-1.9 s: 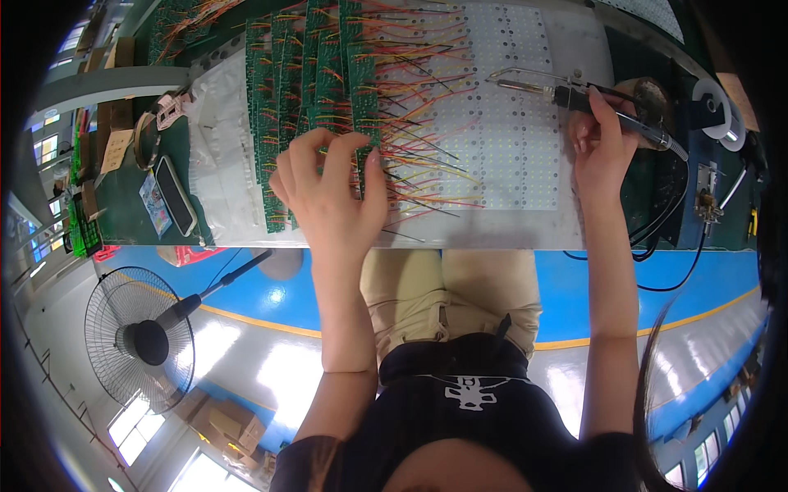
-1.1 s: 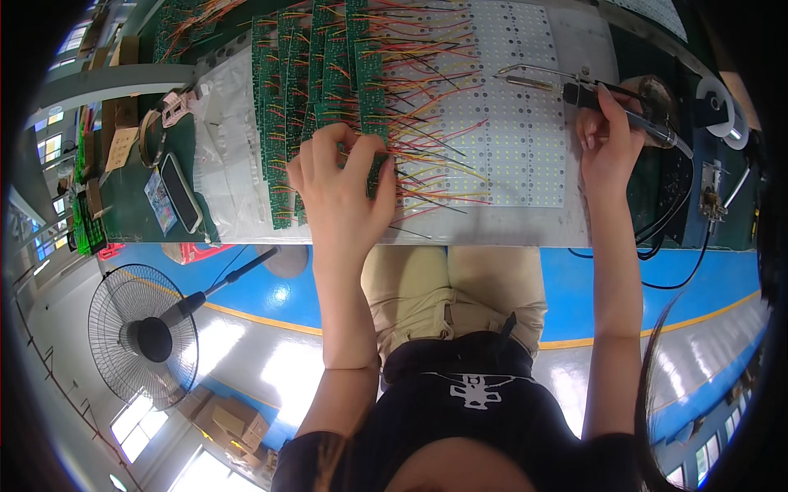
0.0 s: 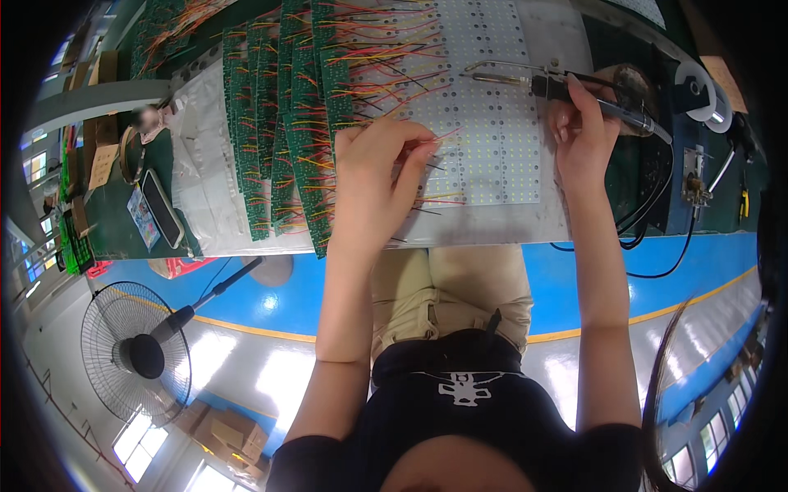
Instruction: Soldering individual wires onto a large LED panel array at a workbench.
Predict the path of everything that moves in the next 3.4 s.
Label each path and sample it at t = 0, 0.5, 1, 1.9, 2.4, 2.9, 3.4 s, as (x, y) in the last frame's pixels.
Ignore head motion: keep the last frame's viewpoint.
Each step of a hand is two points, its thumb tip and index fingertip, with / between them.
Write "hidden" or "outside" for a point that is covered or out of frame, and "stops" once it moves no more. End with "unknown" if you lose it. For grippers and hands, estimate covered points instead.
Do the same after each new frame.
left hand: (426, 148)/(427, 140) (421, 121)/(417, 117) (418, 110)/(415, 111) stops
right hand: (573, 82)/(575, 88) (571, 83)/(572, 89) (564, 87)/(564, 91) (561, 88)/(561, 91) (561, 88)/(561, 91) (559, 89)/(562, 91) (569, 88)/(573, 93)

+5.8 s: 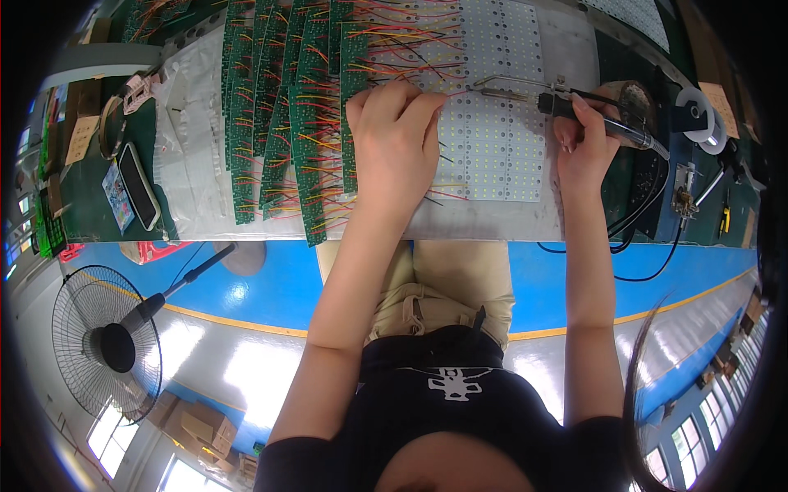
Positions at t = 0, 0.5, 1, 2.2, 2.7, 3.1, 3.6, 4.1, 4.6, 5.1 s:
green circuit strip with colored wires: (351, 93) (350, 94) (351, 94) (350, 91) (350, 91) (351, 92) (349, 87) (355, 101) (368, 88) (346, 82)
left hand: (433, 110)/(441, 100) (432, 110)/(441, 101) (432, 110)/(441, 101) (434, 111)/(452, 100) (435, 112)/(452, 99) (436, 112)/(453, 100) (443, 111)/(453, 94) (344, 124)/(334, 129) (358, 105)/(350, 111) (336, 139)/(329, 122)

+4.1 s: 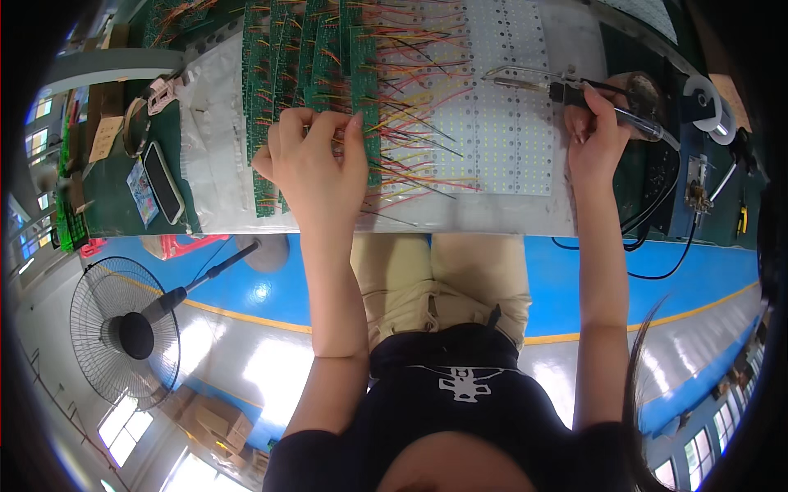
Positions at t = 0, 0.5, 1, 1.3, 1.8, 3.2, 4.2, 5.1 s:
green circuit strip with colored wires: (367, 101) (376, 87) (357, 83) stops
left hand: (357, 122)/(347, 127) (367, 103)/(359, 109) (349, 136)/(342, 121) (352, 161)/(346, 143) (376, 163)/(371, 146) (431, 107)/(428, 102) (444, 107)/(439, 103) (445, 107)/(440, 105)

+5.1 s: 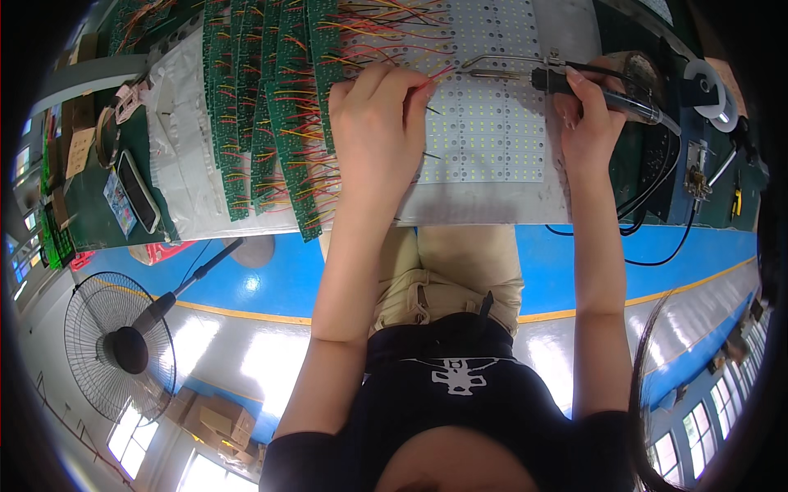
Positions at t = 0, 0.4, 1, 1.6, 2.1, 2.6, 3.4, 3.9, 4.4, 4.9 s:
soldering iron with solder feed tube: (568, 84) (567, 84) (578, 84) (578, 83) (578, 85) (575, 86) (571, 88) (570, 89) (570, 87) (587, 79)
left hand: (424, 89)/(420, 87) (425, 89)/(419, 90) (426, 88)/(420, 85) (407, 84)/(410, 76) (412, 89)/(415, 85) (427, 91)/(423, 88) stops
right hand: (571, 73)/(574, 77) (573, 75)/(574, 79) (585, 76)/(590, 83) (587, 74)/(585, 77) (584, 76)/(588, 85) (583, 76)/(586, 81) (577, 79)/(582, 85) (574, 79)/(581, 81) (574, 76)/(580, 83) (591, 73)/(596, 82)

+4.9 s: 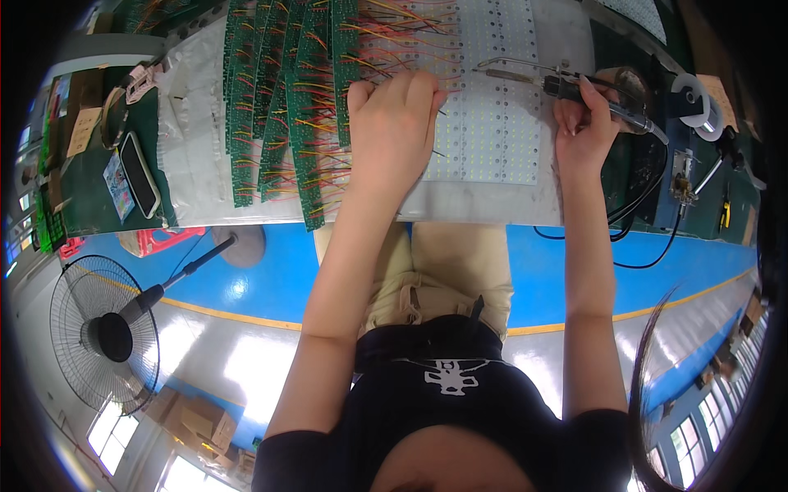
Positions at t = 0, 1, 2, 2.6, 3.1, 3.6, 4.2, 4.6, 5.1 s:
soldering iron with solder feed tube: (576, 92) (570, 85) (560, 92) (566, 95) (569, 84) (567, 72) (564, 75) (564, 81) (570, 81)
green circuit strip with colored wires: (346, 69) (350, 29) stops
green circuit strip with colored wires: hidden hidden outside outside outside (337, 171) (328, 158) stops
left hand: (436, 96)/(431, 92) (353, 84)/(338, 90) outside outside unknown
right hand: (580, 87)/(584, 95) (571, 72)/(574, 84) (556, 77)/(565, 80) (559, 79)/(564, 87) (567, 72)/(573, 83) (568, 61)/(569, 69) (557, 62)/(558, 70) (564, 69)/(565, 77) (581, 75)/(577, 80)

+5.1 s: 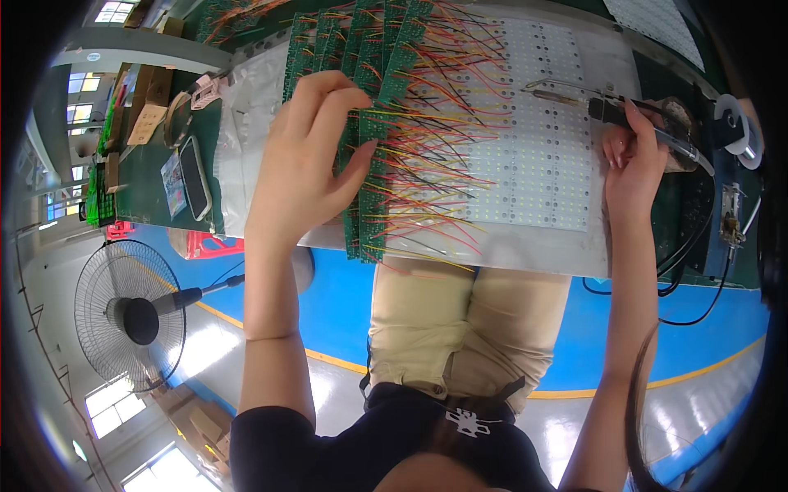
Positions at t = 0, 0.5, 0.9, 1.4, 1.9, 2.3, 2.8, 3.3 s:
soldering iron with solder feed tube: (621, 116) (617, 116) (615, 116) (620, 118) (619, 116) (620, 118) (620, 125) (618, 142)
green circuit strip with colored wires: (373, 184) (373, 184) (381, 226) (404, 169) (358, 169) (370, 167) (374, 179) (378, 179)
left hand: (360, 143)/(366, 108) (368, 128)/(373, 110) (413, 137)/(422, 125) (429, 141)/(439, 134) (390, 137)/(386, 127) (453, 143)/(457, 132) (477, 142)/(481, 133) (474, 143)/(478, 135)
right hand: (631, 108)/(628, 114) (630, 110)/(629, 115) (627, 108)/(625, 114) (631, 108)/(627, 115) (629, 108)/(626, 113) (629, 108)/(626, 114) (631, 112)/(630, 122) (632, 129)/(627, 132)

